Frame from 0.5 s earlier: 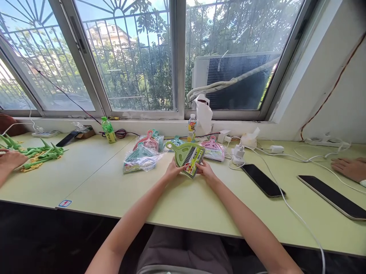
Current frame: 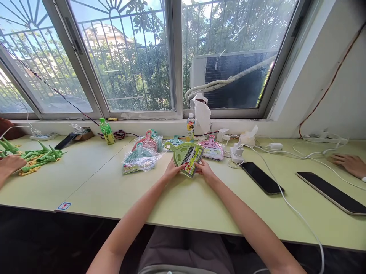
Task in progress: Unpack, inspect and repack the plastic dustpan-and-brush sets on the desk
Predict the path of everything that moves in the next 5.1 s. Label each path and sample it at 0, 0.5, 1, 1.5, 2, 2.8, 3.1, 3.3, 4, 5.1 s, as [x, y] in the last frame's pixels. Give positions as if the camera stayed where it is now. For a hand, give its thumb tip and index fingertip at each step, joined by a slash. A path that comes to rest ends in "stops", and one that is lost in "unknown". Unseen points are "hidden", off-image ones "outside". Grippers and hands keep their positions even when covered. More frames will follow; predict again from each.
green dustpan-and-brush set: [187, 156] [187, 156] [190, 157] [190, 159] [189, 157] [189, 164] [190, 160] [187, 162] [187, 159] [190, 155]
clear plastic bag: [145, 158] [145, 158] [146, 159] [169, 154] [167, 153] [168, 147] stops
right hand: [193, 162]/[194, 159] [193, 163]/[194, 160] [197, 162]/[197, 159] [197, 163]/[196, 160] [196, 162]/[196, 159] [200, 166]/[196, 161] [198, 163]/[197, 160] [194, 165]/[194, 161] [193, 163]/[193, 160] [195, 160]/[196, 158]

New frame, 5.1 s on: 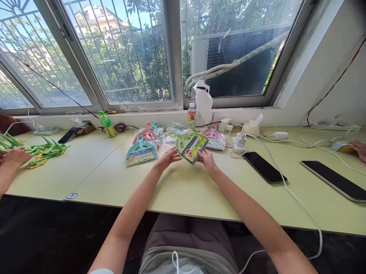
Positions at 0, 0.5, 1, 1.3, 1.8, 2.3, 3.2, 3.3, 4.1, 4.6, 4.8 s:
green dustpan-and-brush set: [190, 146] [188, 144] [190, 144] [191, 144] [190, 143] [193, 142] [193, 145] [193, 146] [190, 144] [183, 144] [182, 144]
clear plastic bag: [170, 138] [170, 138] [170, 138] [170, 138] hidden hidden [195, 143] [194, 144] [191, 145] [183, 148] [182, 148]
left hand: [179, 148]/[180, 148] [187, 158]/[193, 159] [183, 151]/[186, 150] [190, 157]/[196, 158] [190, 158]/[192, 154] [189, 154]/[191, 151] [189, 154]/[188, 149] [190, 156]/[190, 152] [186, 157]/[184, 152] [175, 153]/[175, 150] [172, 152]/[174, 148]
right hand: [195, 151]/[197, 149] [193, 150]/[196, 149] [195, 151]/[197, 149] [195, 150]/[197, 150] [193, 151]/[196, 149] [195, 149]/[199, 149] [195, 151]/[199, 150] [196, 151]/[199, 150] [195, 152]/[195, 151] [208, 152]/[204, 141] [201, 151]/[197, 141]

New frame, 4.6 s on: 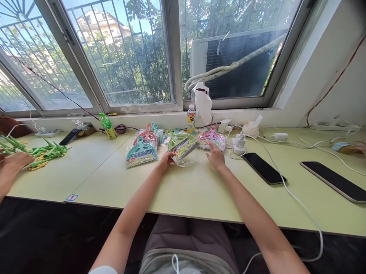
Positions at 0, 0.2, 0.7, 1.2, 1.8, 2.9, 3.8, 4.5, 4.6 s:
green dustpan-and-brush set: [183, 145] [181, 145] [184, 150] [185, 151] [188, 151] [189, 151] [195, 145] [189, 148] [189, 148]
clear plastic bag: [183, 149] [181, 149] [184, 152] [185, 152] [188, 153] [189, 153] [195, 146] [189, 149] [189, 149]
left hand: [175, 154]/[175, 151] [172, 153]/[174, 150] [174, 153]/[179, 152] [175, 152]/[182, 153] [180, 160]/[183, 162] unknown
right hand: [208, 153]/[204, 142] [201, 152]/[197, 142] [200, 149]/[198, 152] [200, 150]/[197, 152] [202, 147]/[199, 148] [201, 150]/[204, 144] [205, 150]/[207, 148] [197, 152]/[199, 148] [195, 155]/[199, 148]

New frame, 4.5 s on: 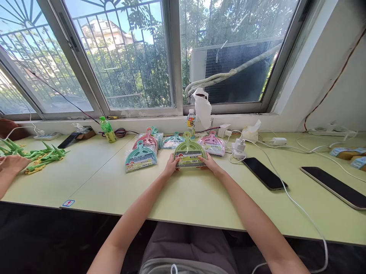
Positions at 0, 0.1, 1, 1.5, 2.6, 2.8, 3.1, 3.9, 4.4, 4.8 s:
green dustpan-and-brush set: [189, 152] [189, 152] [189, 151] [188, 152] [187, 153] [187, 153] [191, 150] [208, 147] stops
clear plastic bag: [189, 154] [189, 154] [189, 153] [188, 153] [187, 155] [187, 154] [191, 151] [208, 148] stops
left hand: [181, 156]/[178, 156] [181, 156]/[178, 155] [182, 156]/[180, 156] [182, 156]/[179, 156] [177, 155]/[176, 155] [177, 156]/[176, 156] [171, 154]/[166, 149] [167, 150]/[169, 152] [161, 152]/[165, 153] [139, 155]/[132, 152]
right hand: [197, 157]/[199, 152] [195, 160]/[199, 152] [195, 159]/[199, 153] [197, 159]/[198, 155] [196, 159]/[198, 160] [196, 163]/[197, 160] [203, 158]/[204, 154] [222, 152]/[225, 148] [169, 188]/[167, 189] [166, 198]/[167, 200]

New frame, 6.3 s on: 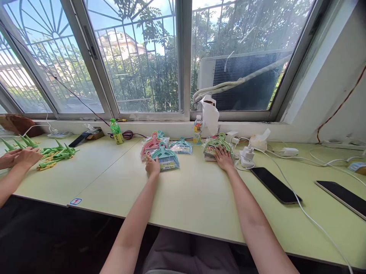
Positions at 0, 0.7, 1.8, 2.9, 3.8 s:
teal dustpan-and-brush set: [164, 159] [165, 160] [179, 166] stops
left hand: [156, 157]/[151, 156] [157, 158]/[152, 157] [166, 160]/[166, 157] stops
right hand: [215, 155]/[216, 147] [218, 154]/[216, 148] [222, 154]/[218, 146] [212, 156]/[211, 155] [210, 157]/[207, 152]

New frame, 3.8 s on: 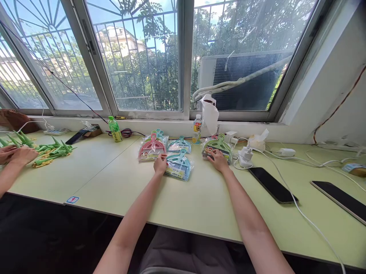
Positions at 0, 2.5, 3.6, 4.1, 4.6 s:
teal dustpan-and-brush set: [178, 166] [189, 174] [185, 162] [185, 156] [183, 153]
right hand: [208, 156]/[206, 151] [202, 162]/[202, 166] [193, 168]/[195, 154] [192, 173]/[185, 171] [195, 163]/[194, 166]

